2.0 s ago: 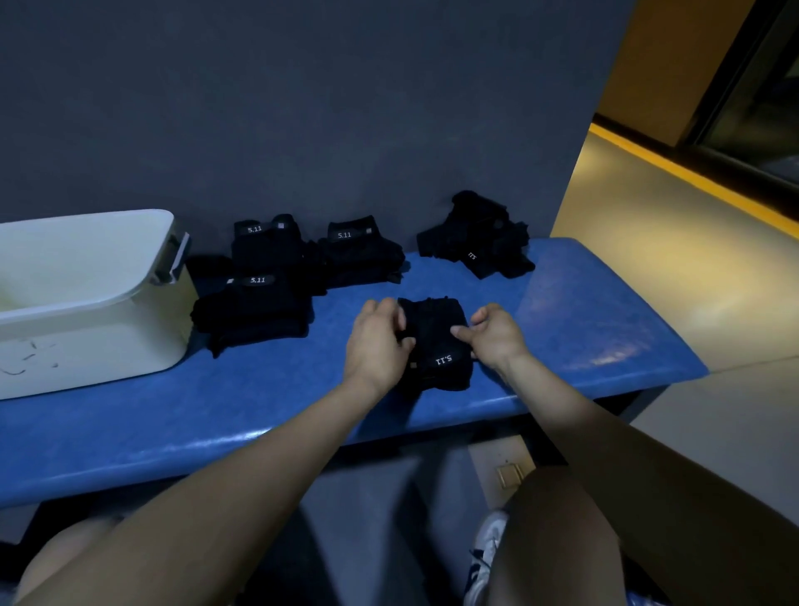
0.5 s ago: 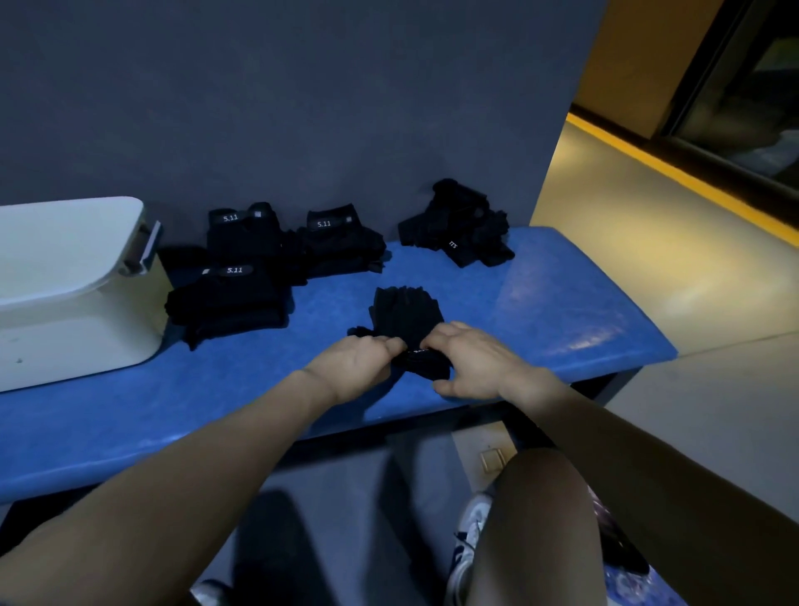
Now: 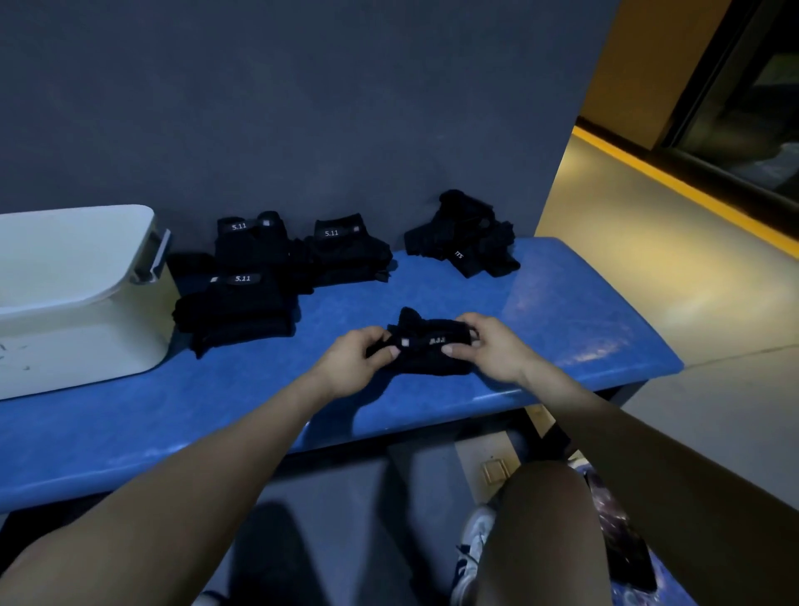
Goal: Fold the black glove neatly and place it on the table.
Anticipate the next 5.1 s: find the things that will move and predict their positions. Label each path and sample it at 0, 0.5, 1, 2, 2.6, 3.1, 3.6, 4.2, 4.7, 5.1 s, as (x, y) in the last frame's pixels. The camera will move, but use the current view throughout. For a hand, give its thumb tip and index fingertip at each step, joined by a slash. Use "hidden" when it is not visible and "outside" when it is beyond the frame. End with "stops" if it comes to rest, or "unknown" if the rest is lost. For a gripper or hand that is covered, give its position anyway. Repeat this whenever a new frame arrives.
pair of black fingerless gloves: (428, 345) (435, 344) (399, 323) (365, 305) (339, 295) stops
black fingerless glove: (434, 237) (434, 237) (434, 237) (434, 237) (441, 236) (457, 241) (444, 291) (460, 301) (466, 315) (472, 326)
left hand: (397, 348)/(394, 355) (408, 349)/(421, 336) (370, 331)/(382, 319) (366, 258)/(374, 249) (423, 241)/(422, 226) (445, 230)/(455, 193) (435, 260)/(435, 248) (437, 287)/(439, 278) (440, 285)/(451, 283) (471, 313)/(463, 303)
right hand: (443, 349)/(447, 339) (444, 335)/(463, 326) (416, 333)/(401, 314) (404, 266)/(396, 255) (451, 235)/(458, 228) (471, 213)/(462, 208) (470, 247)/(477, 260) (482, 283)/(499, 269) (480, 299)/(471, 292) (510, 281)/(511, 281)

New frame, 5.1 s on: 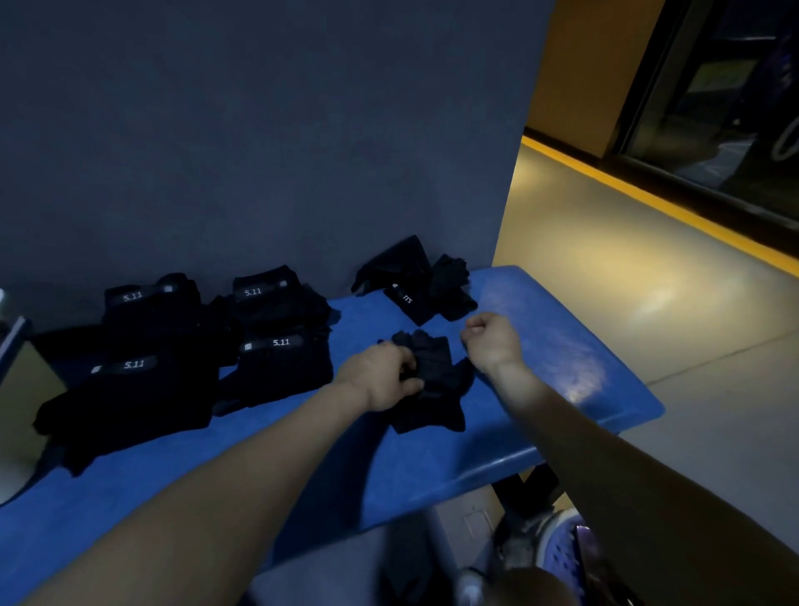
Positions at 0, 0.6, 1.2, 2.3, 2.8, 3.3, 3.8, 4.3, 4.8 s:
black fingerless glove: (417, 297) (442, 288) (465, 280) (426, 287) (405, 308) (417, 311) (497, 344) (566, 348) (553, 359)
black fingerless glove: (452, 287) (452, 287) (452, 287) (452, 287) (452, 287) (452, 287) (452, 287) (452, 287) (533, 307)
left hand: (421, 375)/(413, 360) (434, 291)/(427, 271) (464, 268)/(453, 269) (402, 257)/(402, 246) (388, 268)/(404, 262) (385, 282)/(404, 279) (464, 338)/(466, 306) (500, 334)/(499, 314) (482, 331)/(490, 312)
right hand: (465, 328)/(467, 327) (455, 269)/(461, 276) (479, 245)/(477, 243) (445, 269)/(442, 264) (417, 295)/(420, 282) (447, 294)/(457, 299) (514, 329)/(535, 315) (615, 350)/(592, 332) (593, 353)/(588, 337)

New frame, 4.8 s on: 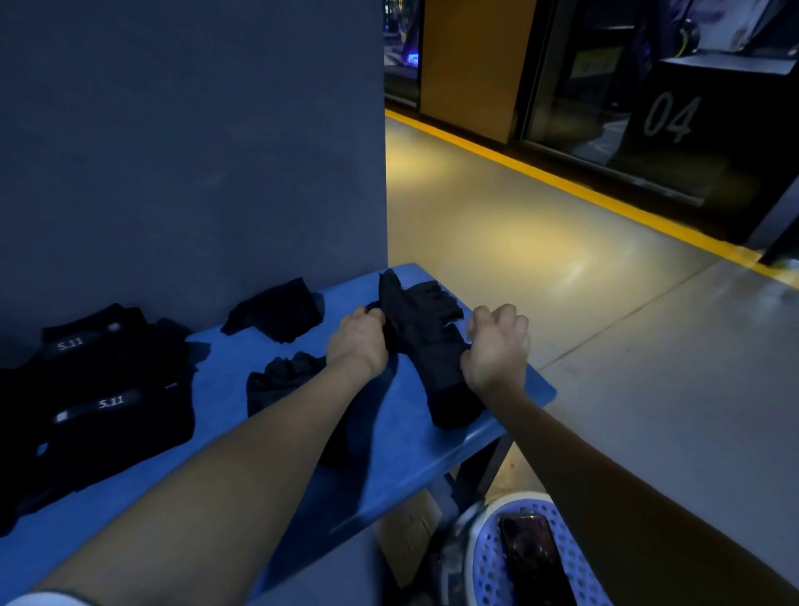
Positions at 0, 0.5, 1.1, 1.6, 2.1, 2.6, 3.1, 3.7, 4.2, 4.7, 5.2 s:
black fingerless glove: (287, 387) (287, 387) (287, 387) (287, 387) (287, 387) (287, 387) (287, 387) (296, 418) (291, 452) (299, 433) hidden
black fingerless glove: (439, 362) (438, 362) (459, 347) stops
black fingerless glove: (424, 306) (385, 278) (330, 315) (278, 332) (265, 345) (292, 401) (291, 405) (275, 418) (267, 460) (276, 435) (283, 447)
left hand: (371, 341)/(380, 318) (339, 262)/(340, 271) (266, 297)/(297, 304) (252, 343)/(242, 309) (235, 337)/(233, 316) (275, 432)/(259, 374) (281, 425)/(248, 393) (266, 496)/(279, 449) (238, 462)/(246, 447) (248, 442)/(246, 441) (246, 443)/(265, 416)
right hand: (482, 348)/(476, 331) (462, 342)/(453, 347) (345, 298)/(340, 283) (318, 317)/(313, 307) (317, 323)/(310, 323) (337, 382)/(348, 386) (338, 398)/(347, 401) (295, 480)/(296, 431) (307, 453)/(298, 436) (297, 403)/(325, 421) (317, 425)/(290, 398)

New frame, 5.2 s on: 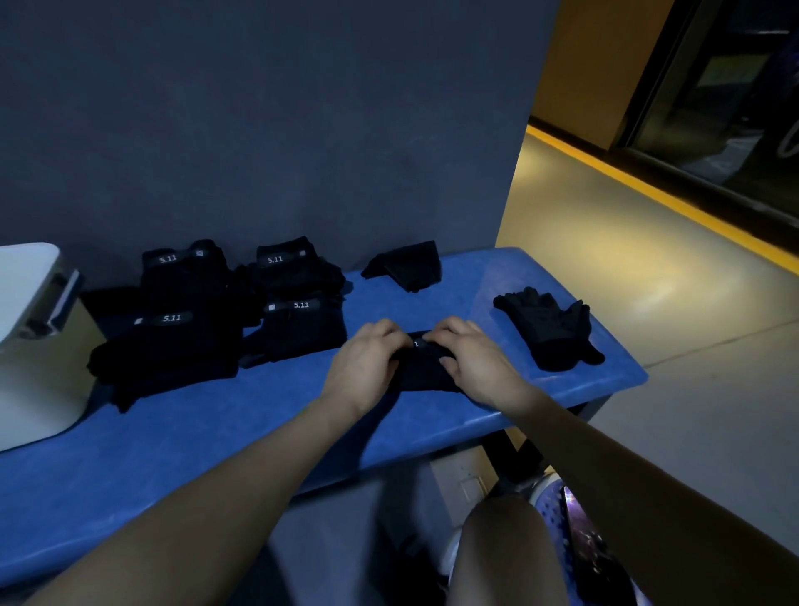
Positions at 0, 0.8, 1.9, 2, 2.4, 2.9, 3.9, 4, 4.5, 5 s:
black fingerless glove: (422, 362) (417, 377) (287, 249) (278, 228) (279, 225) (287, 254) (294, 255) (294, 255) (286, 252) (286, 252)
left hand: (396, 353)/(409, 337) (399, 353)/(374, 374) (261, 232)/(260, 240) (252, 212)/(252, 219) (257, 215)/(241, 218) (258, 255)/(274, 247) (269, 247)/(285, 236) (269, 248)/(285, 236) (373, 258)/(373, 233) (388, 281)/(389, 258)
right hand: (445, 354)/(425, 330) (439, 376)/(423, 348) (311, 234)/(319, 251) (300, 215)/(323, 242) (300, 226)/(308, 221) (301, 246)/(310, 244) (310, 252)/(296, 235) (311, 250)/(299, 234) (413, 254)/(421, 234) (420, 265)/(421, 258)

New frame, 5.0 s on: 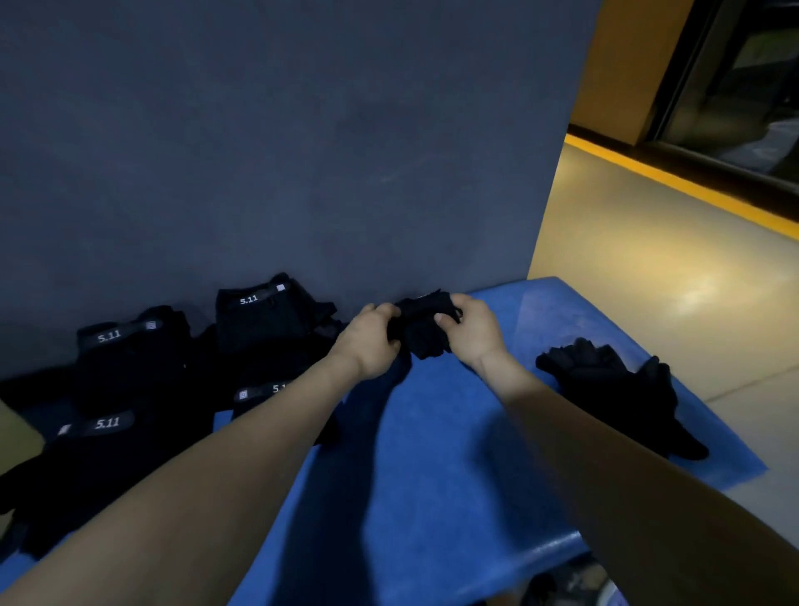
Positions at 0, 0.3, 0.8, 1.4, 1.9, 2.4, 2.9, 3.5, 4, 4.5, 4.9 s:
black fingerless glove: (618, 394) (618, 394) (618, 394) (618, 394) (618, 394) (602, 395) (611, 398) (475, 361) (475, 379) (464, 418) (473, 429)
black fingerless glove: (423, 324) (440, 347) (457, 422) (443, 389) (476, 447) (482, 453) (481, 492) stops
left hand: (396, 338)/(397, 306) (402, 323)/(414, 276) (429, 385)/(427, 385) (441, 407)/(445, 359) (443, 468)/(460, 434) (531, 426)/(531, 401) (559, 405)/(560, 390) (464, 359)/(473, 355) (445, 403)/(448, 375) (421, 413)/(409, 396) (434, 448)/(444, 438)
right hand: (437, 313)/(437, 303) (451, 320)/(433, 307) (467, 351)/(475, 339) (445, 354)/(434, 355) (496, 413)/(500, 409) (625, 399)/(642, 386) (649, 407)/(658, 409) (544, 365)/(545, 382) (528, 397)/(517, 369) (493, 422)/(507, 403) (487, 459)/(501, 441)

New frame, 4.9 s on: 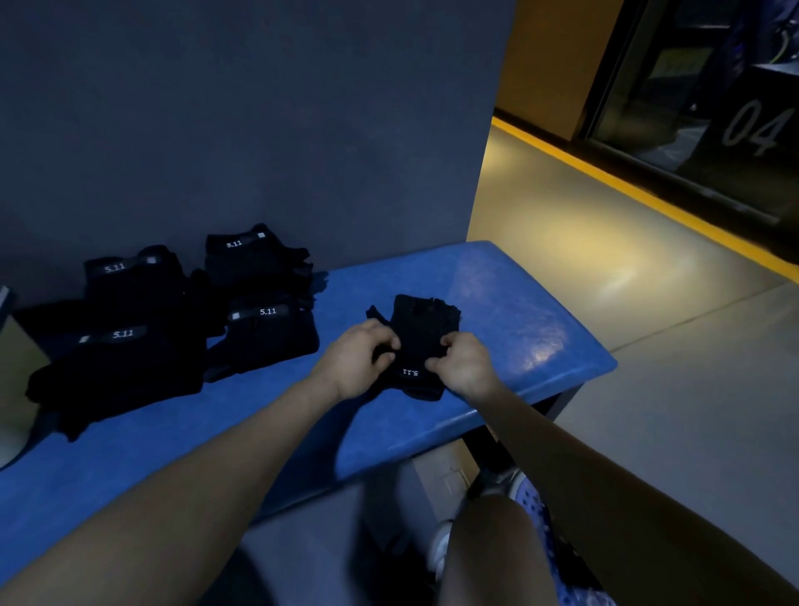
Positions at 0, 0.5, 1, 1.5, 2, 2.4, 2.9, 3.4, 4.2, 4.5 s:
black fingerless glove: (418, 342) (412, 334) (406, 334) (405, 343) (408, 346) (410, 350) (412, 348) (410, 358) (240, 289) (248, 310)
black fingerless glove: (422, 389) (422, 389) (406, 346) (405, 351) (408, 353) (410, 360) hidden hidden hidden hidden
left hand: (389, 352)/(396, 345) (383, 355)/(387, 337) (384, 365)/(386, 347) (383, 388)/(391, 344) (392, 373)/(391, 339) (382, 351)/(378, 339) (387, 340)/(362, 339) (387, 351)/(372, 359) (217, 282)/(205, 293) (208, 302)/(220, 278)
right hand: (427, 360)/(438, 351) (423, 331)/(438, 313) (404, 373)/(408, 349) (414, 371)/(402, 362) (423, 363)/(417, 342) (418, 354)/(422, 346) (420, 344)/(451, 342) (418, 356)/(447, 353) (265, 282)/(296, 275) (268, 309)/(304, 300)

